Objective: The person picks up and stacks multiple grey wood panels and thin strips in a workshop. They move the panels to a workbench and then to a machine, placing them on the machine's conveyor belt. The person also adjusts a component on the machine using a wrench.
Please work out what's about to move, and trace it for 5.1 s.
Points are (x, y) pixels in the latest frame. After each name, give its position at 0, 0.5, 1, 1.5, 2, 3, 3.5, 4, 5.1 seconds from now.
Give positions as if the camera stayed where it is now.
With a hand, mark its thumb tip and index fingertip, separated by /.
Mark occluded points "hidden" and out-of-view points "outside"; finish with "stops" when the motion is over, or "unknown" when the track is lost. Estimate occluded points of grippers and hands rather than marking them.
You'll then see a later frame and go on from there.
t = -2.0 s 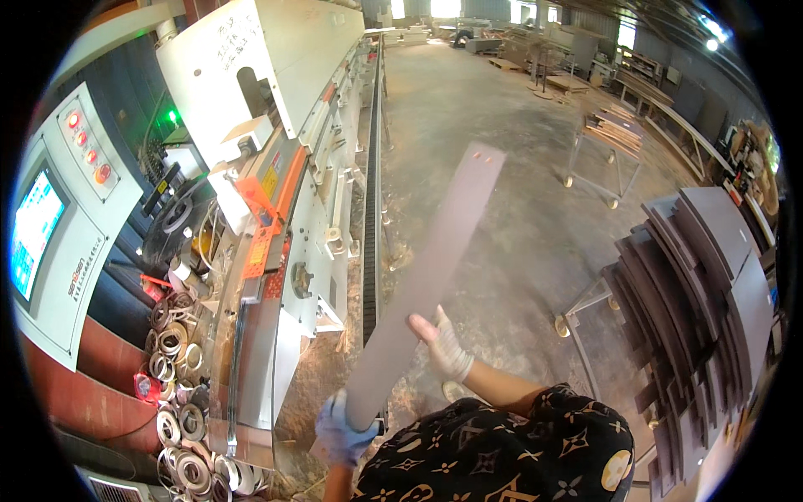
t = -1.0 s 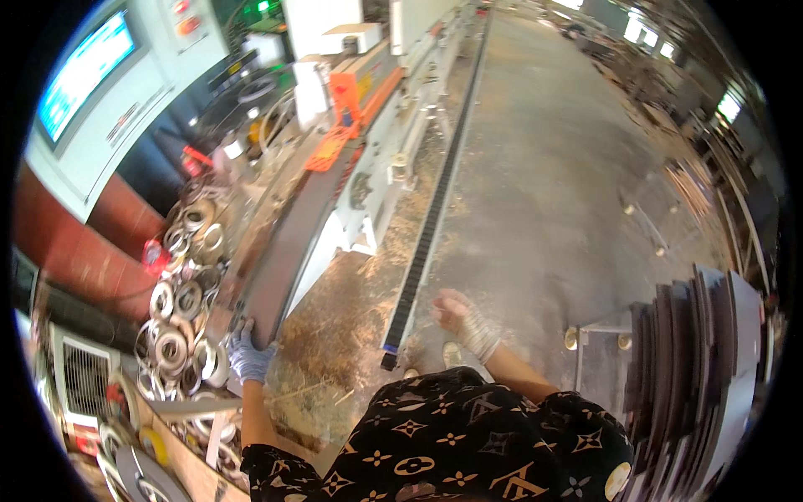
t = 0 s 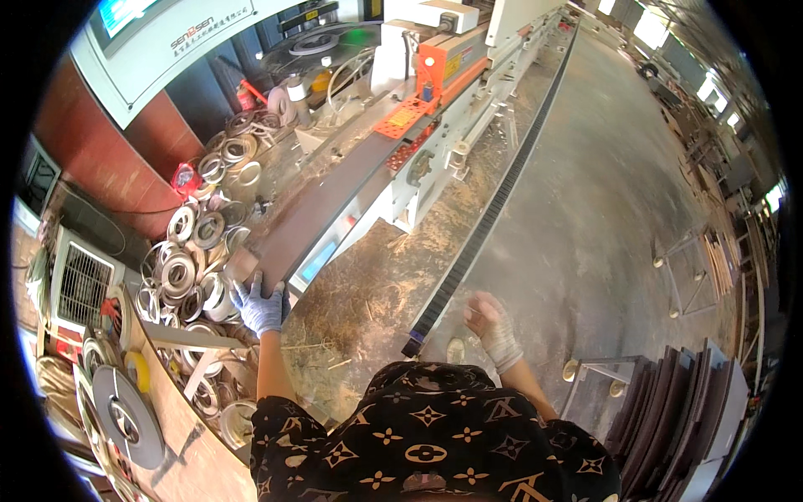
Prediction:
narrow grey wood strip: (324, 207) (325, 199) (330, 191) (376, 154) hidden hidden hidden hidden hidden
grey wood panel with corner label: (715, 446) (715, 446) (715, 446) (715, 446) hidden hidden (706, 470) (553, 480) (337, 289)
left hand: (281, 289)/(258, 275) (282, 285)/(258, 272) (290, 273)/(266, 261) (332, 220)/(307, 203) (509, 243)/(499, 217) (655, 491)/(656, 486) (671, 404)/(667, 400) (310, 339)/(341, 322) (291, 359)/(296, 347)
right hand: (484, 302)/(477, 294) (482, 304)/(477, 296) (485, 298)/(479, 291) (556, 322)/(551, 317) (699, 457)/(703, 463) (683, 488)/(693, 481) outside (559, 455)/(570, 435) (419, 242)/(406, 240)

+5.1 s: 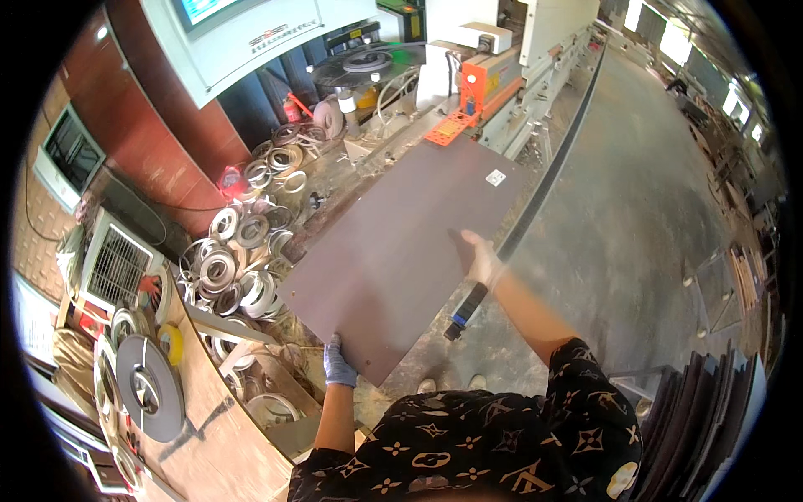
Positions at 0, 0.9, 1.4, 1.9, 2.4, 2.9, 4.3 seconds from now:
grey wood panel with corner label: (399, 251) (452, 175) (572, 95) stops
left hand: (338, 334)/(342, 326) (420, 244)/(429, 246) (504, 277)/(501, 265) (621, 352)/(618, 348) outside (670, 452)/(667, 444) (240, 438)/(239, 414)
right hand: (466, 232)/(453, 232) (511, 265)/(493, 266) unknown

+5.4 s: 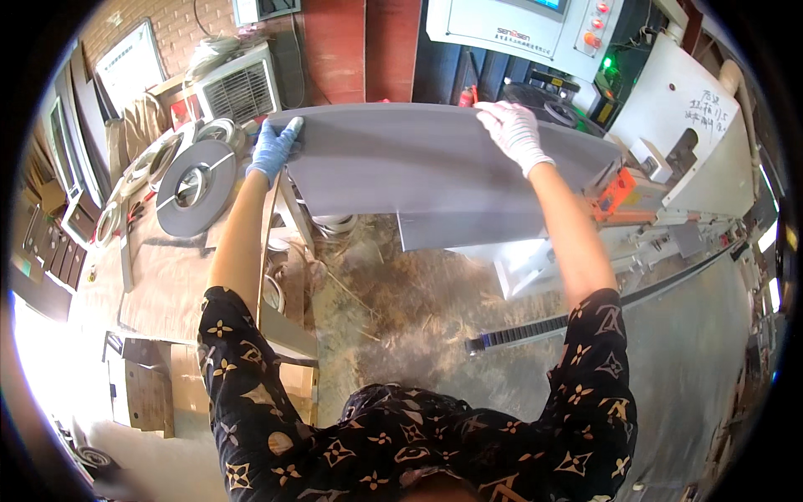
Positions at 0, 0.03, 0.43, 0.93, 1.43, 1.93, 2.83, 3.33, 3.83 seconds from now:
grey wood panel with side label: (427, 161) (427, 160) (419, 156) (420, 155) (416, 162) (474, 202) (502, 250) (529, 245) (544, 259)
left hand: (301, 121)/(289, 122) (303, 121)/(291, 122) (300, 120)/(289, 120) (305, 117)/(291, 117) (308, 122)/(294, 120) (257, 217)/(287, 211) (363, 296)/(368, 299) (413, 289)/(419, 294) (453, 292)/(456, 290)
right hand: (481, 117)/(480, 110) (465, 115)/(465, 108) (476, 114)/(469, 105) (496, 114)/(492, 105) (385, 107)/(390, 102) (474, 232)/(476, 210) (525, 302)/(549, 297) (548, 282)/(572, 284) (533, 305)/(558, 295)

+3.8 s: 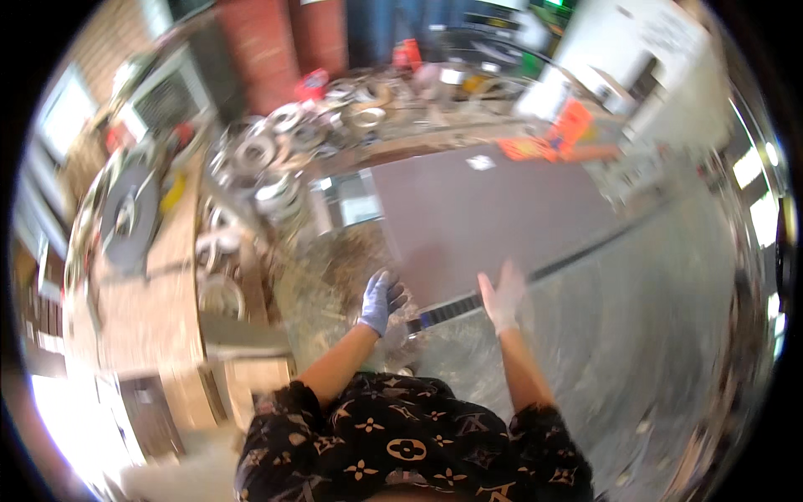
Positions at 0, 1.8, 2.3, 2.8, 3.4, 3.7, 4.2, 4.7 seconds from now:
left hand: (380, 273)/(385, 269) (303, 119)/(303, 122) (340, 98)/(340, 100) (370, 60)/(368, 64) (435, 49)/(434, 53) (453, 54)/(452, 58) (480, 52)/(481, 56) (507, 60)/(507, 63)
right hand: (477, 276)/(508, 259) (335, 61)/(339, 60) (404, 27)/(405, 28) (441, 11)/(443, 11) (470, 18)/(473, 18) (478, 21)/(482, 23) (475, 23)/(479, 25) (521, 30)/(524, 32)

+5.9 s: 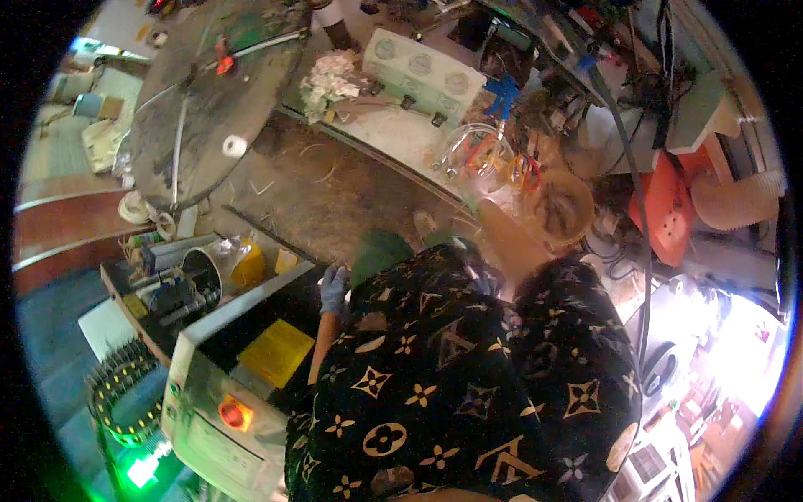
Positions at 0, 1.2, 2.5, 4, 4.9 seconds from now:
large silver open-end wrench: hidden (374, 158) (358, 143) (445, 131) (374, 156)
left hand: (343, 274)/(344, 269) (389, 162)/(391, 168) (360, 151)/(360, 158) (458, 117)/(457, 119) (383, 157)/(387, 152)
right hand: (447, 178)/(458, 171) (413, 162)/(413, 165) (507, 122)/(513, 121) (489, 118)/(489, 121) (514, 121)/(519, 123)

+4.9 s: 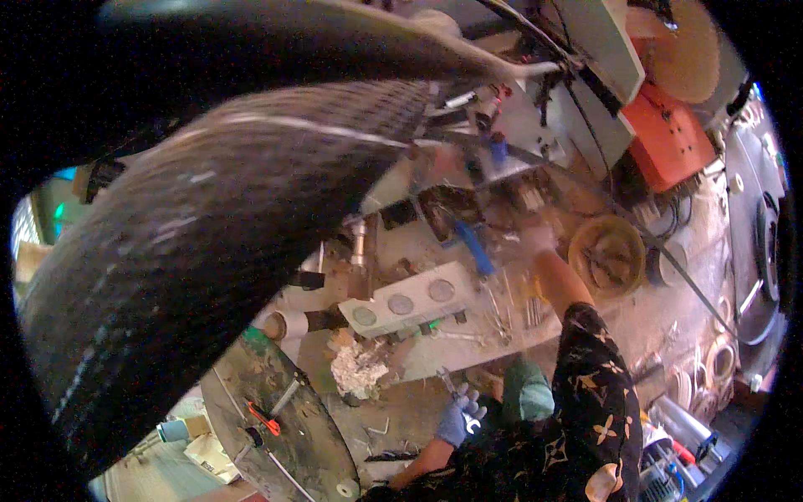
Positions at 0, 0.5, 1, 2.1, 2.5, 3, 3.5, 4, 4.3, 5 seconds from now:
large silver open-end wrench: (458, 400) (455, 396) (445, 378) (315, 304) (316, 305) (311, 314) (312, 320) (316, 336) (286, 298) (296, 102)
thin dark hex key: hidden hidden (542, 270) (316, 150) (327, 144) (297, 119) (300, 120) (324, 125) (307, 155) (316, 128)
left hand: (465, 398)/(464, 385) (463, 395)/(463, 382) (452, 380)/(457, 379) (317, 304)/(315, 284) (319, 310)/(318, 289) (312, 316)/(316, 301) (315, 324)/(319, 307) (319, 342)/(324, 325) (285, 308)/(294, 292) (282, 127)/(286, 126)
right hand: (525, 240)/(529, 235) (531, 247)/(532, 234) (540, 279)/(534, 267) (308, 163)/(319, 132) (315, 150)/(324, 133) (292, 107)/(296, 115) (294, 103)/(293, 117) (318, 125)/(321, 123) (305, 175)/(307, 151) (318, 161)/(324, 132)

